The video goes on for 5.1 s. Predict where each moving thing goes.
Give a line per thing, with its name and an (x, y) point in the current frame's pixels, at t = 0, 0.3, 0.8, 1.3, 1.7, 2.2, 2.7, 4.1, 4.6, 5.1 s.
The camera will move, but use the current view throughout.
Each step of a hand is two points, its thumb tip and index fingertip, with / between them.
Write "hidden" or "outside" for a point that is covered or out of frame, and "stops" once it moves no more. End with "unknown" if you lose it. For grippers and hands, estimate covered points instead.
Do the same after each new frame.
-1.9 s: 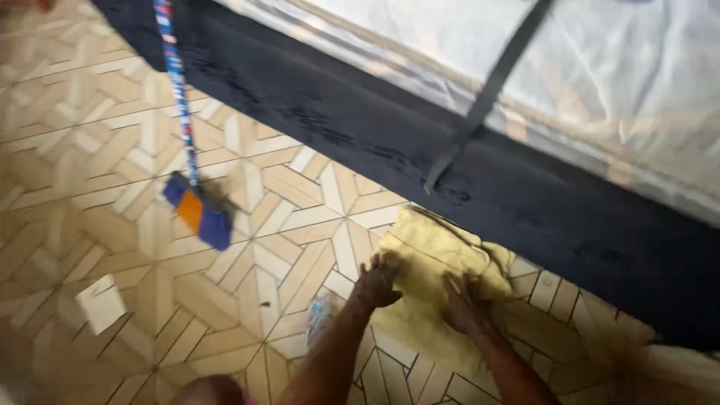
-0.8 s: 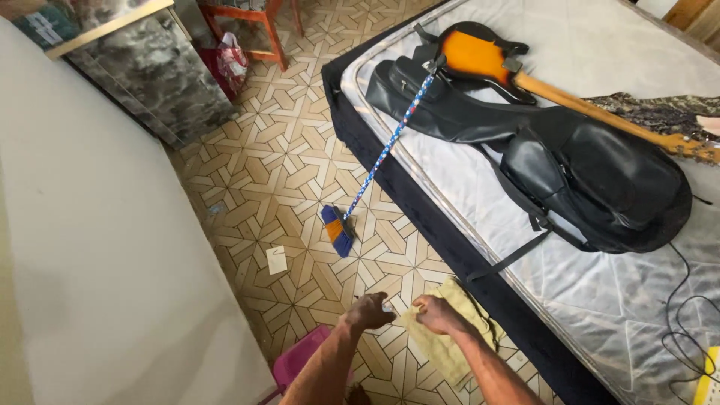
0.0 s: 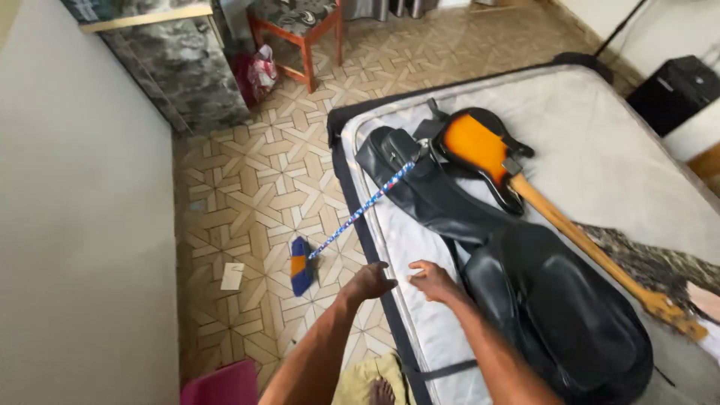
broom with blue patterned handle: (353, 218) (353, 218) (368, 208) (352, 222) (344, 245) (381, 299) (372, 297) (362, 322) (356, 285) (359, 299)
left hand: (397, 283)/(386, 263) (419, 226)/(407, 211) (423, 186)/(415, 170) (401, 196)/(376, 178) (373, 232)/(362, 215) (386, 279)/(381, 280) (380, 280)/(371, 285) (363, 301)/(356, 303) (369, 268)/(363, 273) (360, 302)/(355, 300)
right hand: (407, 276)/(410, 267) (432, 221)/(434, 213) (424, 161)/(454, 127) (399, 180)/(395, 161) (369, 198)/(377, 194) (367, 232)/(383, 235) (362, 250)/(375, 249) (337, 267)/(349, 272) (356, 259)/(364, 256) (343, 293)/(349, 284)

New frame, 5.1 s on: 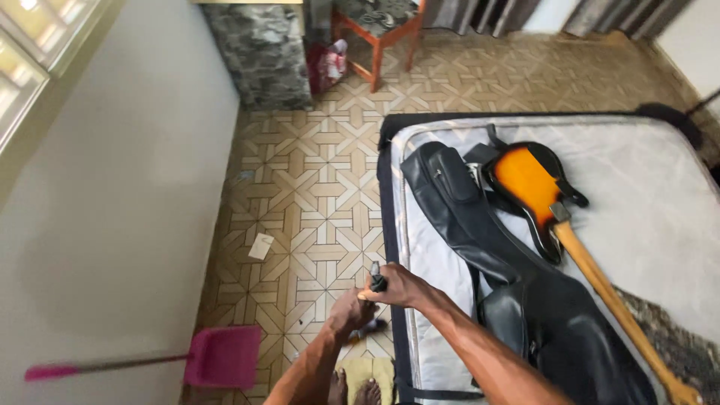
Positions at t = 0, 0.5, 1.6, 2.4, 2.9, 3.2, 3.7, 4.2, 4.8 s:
broom with blue patterned handle: (369, 304) (306, 355) (274, 357) (287, 337) (337, 266) (374, 281) (353, 235) (324, 252) (346, 288)
left hand: (373, 308)/(368, 305) (318, 326)/(319, 307) (291, 339)/(293, 323) (306, 317)/(302, 321) (349, 268)/(343, 269) (381, 276)/(373, 271) (356, 245)/(348, 245) (335, 255)/(332, 258) (363, 273)/(359, 266)
right hand: (363, 296)/(371, 289) (288, 316)/(301, 312) (262, 324)/(271, 320) (274, 310)/(281, 304) (335, 243)/(340, 240) (365, 241)/(374, 242) (350, 219)/(354, 216) (314, 227)/(327, 224) (355, 243)/(363, 248)

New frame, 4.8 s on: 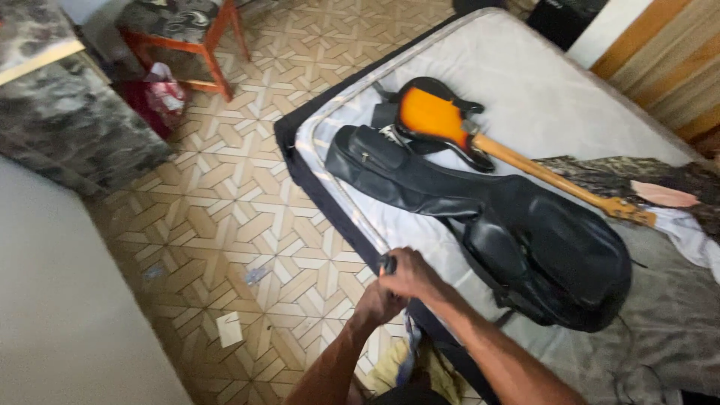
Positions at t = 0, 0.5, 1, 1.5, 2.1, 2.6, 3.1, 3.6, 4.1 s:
broom with blue patterned handle: (405, 315) (356, 253) (375, 282) (380, 254) (390, 251) (400, 309) (342, 313) (337, 358) (375, 401)
left hand: (407, 290)/(400, 287) (362, 265)/(357, 263) (375, 264)/(364, 256) (375, 236)/(369, 240) (386, 253)/(382, 247) (390, 304)/(390, 304) (338, 304)/(340, 308) (334, 346)/(337, 344) (368, 382)/(365, 381)
right hand: (387, 271)/(395, 269) (353, 253)/(364, 250) (352, 242)/(360, 236) (361, 212)/(368, 209) (396, 249)/(393, 244) (396, 296)/(399, 289) (332, 307)/(331, 296) (335, 365)/(336, 353) (348, 387)/(356, 376)

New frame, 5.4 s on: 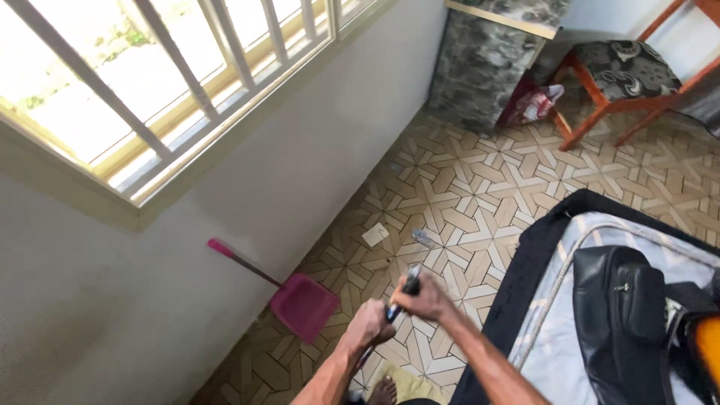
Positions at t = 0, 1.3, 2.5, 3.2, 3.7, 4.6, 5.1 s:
broom with blue patterned handle: (386, 320) (282, 269) (258, 203) (260, 270) (303, 262) (341, 214) (344, 187)
pink long-handled dustpan: (303, 305) (306, 282) (248, 275) (267, 326) stops
left hand: (390, 326)/(384, 326) (244, 242)/(241, 233) (178, 288)/(181, 286) (212, 339)/(215, 337) (309, 276)/(298, 250) (375, 212)/(376, 210) (367, 189)/(370, 186)
right hand: (395, 297)/(402, 299) (278, 235)/(299, 238) (243, 163)/(264, 162) (273, 225)/(284, 231) (311, 225)/(323, 230) (365, 199)/(369, 198) (371, 166)/(376, 166)

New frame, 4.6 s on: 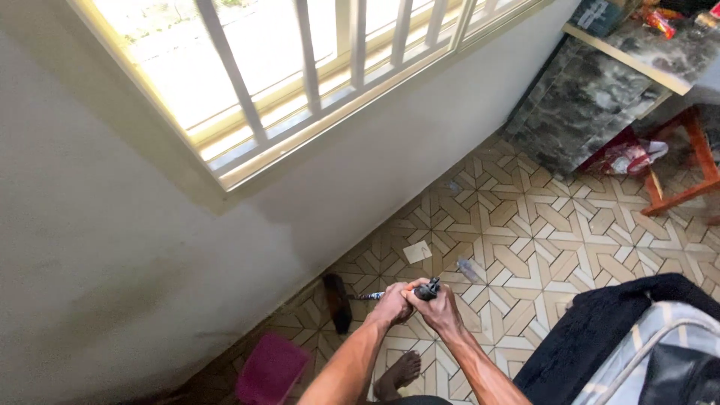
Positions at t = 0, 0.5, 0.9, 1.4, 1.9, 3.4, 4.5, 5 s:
broom with blue patterned handle: (374, 296) (382, 263) (416, 252) (384, 264) (371, 274) (403, 231) (421, 201) (442, 181)
left hand: (411, 296)/(411, 292) (404, 264)/(408, 260) (444, 265)/(447, 257) (396, 279)/(399, 278) (404, 290)/(400, 288) (440, 249)/(435, 249) (437, 219)/(436, 220) (458, 205)/(460, 203)
right hand: (407, 293)/(410, 290) (418, 251)/(423, 250) (458, 254)/(462, 257) (409, 271)/(408, 267) (426, 283)/(419, 278) (458, 243)/(456, 240) (451, 206)/(452, 202) (480, 194)/(477, 193)

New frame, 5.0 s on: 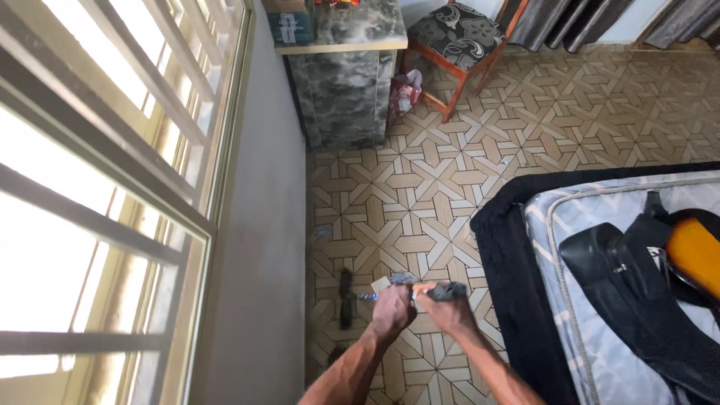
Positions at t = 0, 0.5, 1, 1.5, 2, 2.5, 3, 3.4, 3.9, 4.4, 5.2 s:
broom with blue patterned handle: (377, 297) (321, 228) (339, 247) (323, 269) (340, 289) (355, 325) (356, 347) (360, 364) (360, 384) (418, 404) (498, 390)
left hand: (409, 306)/(409, 299) (350, 255)/(343, 249) (360, 266)/(364, 252) (350, 289)/(348, 283) (385, 315)/(376, 310) (381, 341)/(377, 342) (381, 361)/(374, 359) (406, 374)/(404, 374) (394, 381)/(387, 379) (433, 399)/(443, 386) (501, 371)/(505, 361)
right hand: (426, 296)/(421, 292) (350, 247)/(357, 247) (377, 262)/(378, 256) (347, 287)/(350, 281) (383, 306)/(380, 299) (381, 344)/(381, 333) (381, 369)/(381, 364) (411, 383)/(409, 372) outside/(392, 397) (460, 390)/(451, 377) (530, 374)/(514, 363)

